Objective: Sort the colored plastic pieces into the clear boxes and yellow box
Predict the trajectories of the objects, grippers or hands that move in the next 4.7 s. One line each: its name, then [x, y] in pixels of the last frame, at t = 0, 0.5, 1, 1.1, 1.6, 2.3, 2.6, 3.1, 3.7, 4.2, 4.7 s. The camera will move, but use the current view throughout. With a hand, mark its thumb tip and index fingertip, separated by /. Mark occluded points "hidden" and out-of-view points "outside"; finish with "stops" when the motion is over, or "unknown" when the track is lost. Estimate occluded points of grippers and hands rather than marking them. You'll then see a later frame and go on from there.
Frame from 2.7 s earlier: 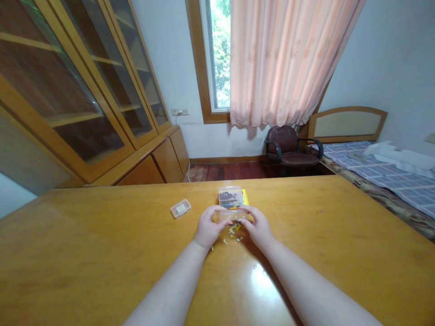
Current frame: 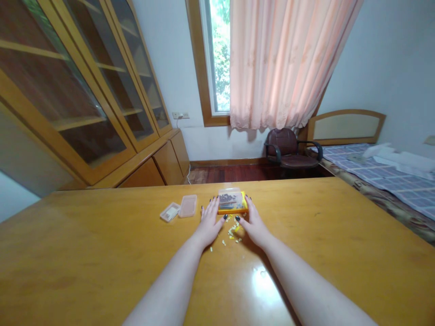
clear plastic box: [230, 198] [228, 199] [227, 202] [226, 202] [229, 202] [231, 215] stops
left hand: [223, 216]/[219, 198] [217, 208]/[216, 200] [222, 213]/[212, 195] [222, 212]/[212, 195] [221, 212]/[216, 196] [231, 222]/[228, 205] [231, 220]/[230, 207] [234, 221]/[229, 209] [233, 221]/[229, 207] [232, 222]/[228, 204] [232, 220]/[228, 210]
right hand: [239, 218]/[245, 197] [238, 219]/[239, 203] [237, 221]/[238, 203] [234, 225]/[237, 202] [235, 223]/[237, 204] [236, 225]/[232, 210] [237, 224]/[230, 212] stops

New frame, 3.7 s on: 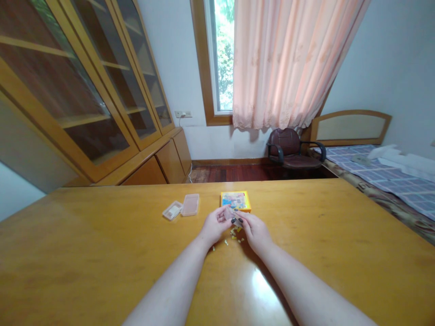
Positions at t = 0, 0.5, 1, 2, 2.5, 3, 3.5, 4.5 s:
clear plastic box: [233, 216] [233, 215] [232, 217] [232, 217] [234, 219] [231, 216] [235, 207] [232, 206]
left hand: [235, 221]/[231, 206] [234, 222]/[231, 203] [234, 220]/[231, 209] [236, 221]/[232, 213] [239, 224]/[234, 212] [232, 217]/[222, 203] [232, 220]/[227, 201] [231, 217]/[221, 196]
right hand: [242, 220]/[234, 213] [242, 219]/[234, 213] [239, 222]/[232, 213] [241, 221]/[233, 216] [246, 217]/[238, 215] [244, 216]/[239, 210] [248, 215]/[244, 207] [242, 219]/[239, 208]

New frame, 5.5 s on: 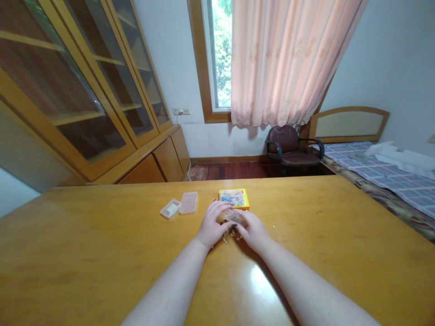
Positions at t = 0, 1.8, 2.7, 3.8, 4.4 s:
clear plastic box: [234, 217] [186, 198] stops
clear plastic box: [232, 197] [231, 203] [230, 213] [232, 215] [234, 216]
left hand: [233, 222]/[232, 207] [225, 216]/[223, 197] [228, 213]/[221, 197] [237, 218]/[231, 205] [234, 217]/[227, 202]

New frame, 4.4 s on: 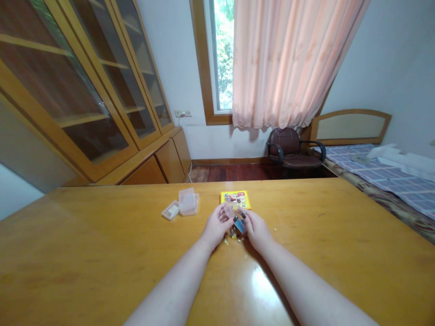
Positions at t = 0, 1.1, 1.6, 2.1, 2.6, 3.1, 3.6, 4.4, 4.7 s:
clear plastic box: [235, 218] [237, 216] [233, 210] [232, 206] [234, 211] [233, 213] [235, 218] [189, 194] [185, 194]
left hand: [236, 219]/[228, 203] [233, 228]/[235, 205] [231, 218]/[221, 196] [230, 217]/[223, 197] [232, 222]/[228, 201] [234, 222]/[224, 198] [236, 225]/[233, 204] [197, 202]/[196, 197] [193, 204]/[194, 197]
right hand: [245, 217]/[237, 209] [251, 213]/[245, 209] [240, 220]/[236, 210] [242, 217]/[238, 210] [244, 217]/[238, 207] [234, 230]/[233, 209] [237, 227]/[234, 212] [239, 221]/[236, 214] [240, 221]/[236, 215]

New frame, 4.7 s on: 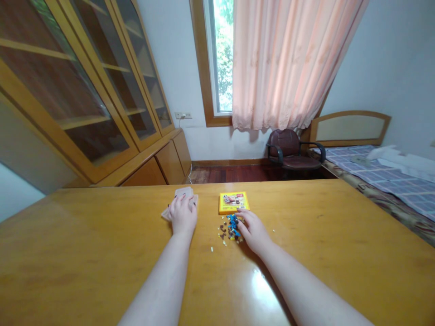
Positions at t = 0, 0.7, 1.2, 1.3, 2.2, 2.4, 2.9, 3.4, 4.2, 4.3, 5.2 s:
left hand: [193, 205]/[193, 198] [228, 220]/[223, 204] [224, 216]/[221, 202] [223, 214]/[220, 201] [216, 209]/[216, 203] [216, 209]/[216, 203] [215, 209]/[212, 201] [215, 210]/[212, 204] [217, 215]/[215, 209] [217, 215]/[214, 208] [209, 215]/[209, 210]
right hand: [239, 222]/[235, 216] [239, 221]/[243, 205] [242, 217]/[244, 203] [242, 217]/[244, 203] [247, 214]/[244, 202] [248, 213]/[245, 204] [249, 214]/[246, 205] [250, 215]/[246, 206] [245, 213]/[248, 202] [245, 212]/[248, 203] [250, 210]/[250, 200]

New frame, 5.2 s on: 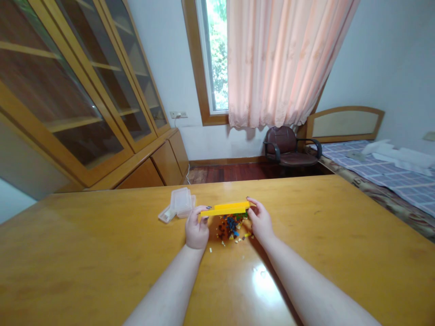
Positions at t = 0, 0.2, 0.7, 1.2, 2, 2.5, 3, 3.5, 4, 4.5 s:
yellow box with picture label: [226, 208] [225, 208] [227, 209] [234, 209] [240, 204] [249, 199] [250, 191] [232, 195] stops
left hand: [206, 216]/[206, 210] [205, 214]/[206, 209] [205, 219]/[209, 210] [217, 217]/[220, 208] [226, 219]/[229, 209] [224, 219]/[222, 203] [230, 229]/[225, 210] [233, 235]/[227, 211] stops
right hand: [248, 209]/[247, 199] [248, 209]/[247, 200] [251, 207]/[249, 200] [251, 205]/[248, 206] [259, 201]/[246, 200] [262, 202]/[258, 198] [259, 194]/[261, 191] [242, 192]/[245, 195] [261, 222]/[265, 210] [238, 220]/[237, 207]

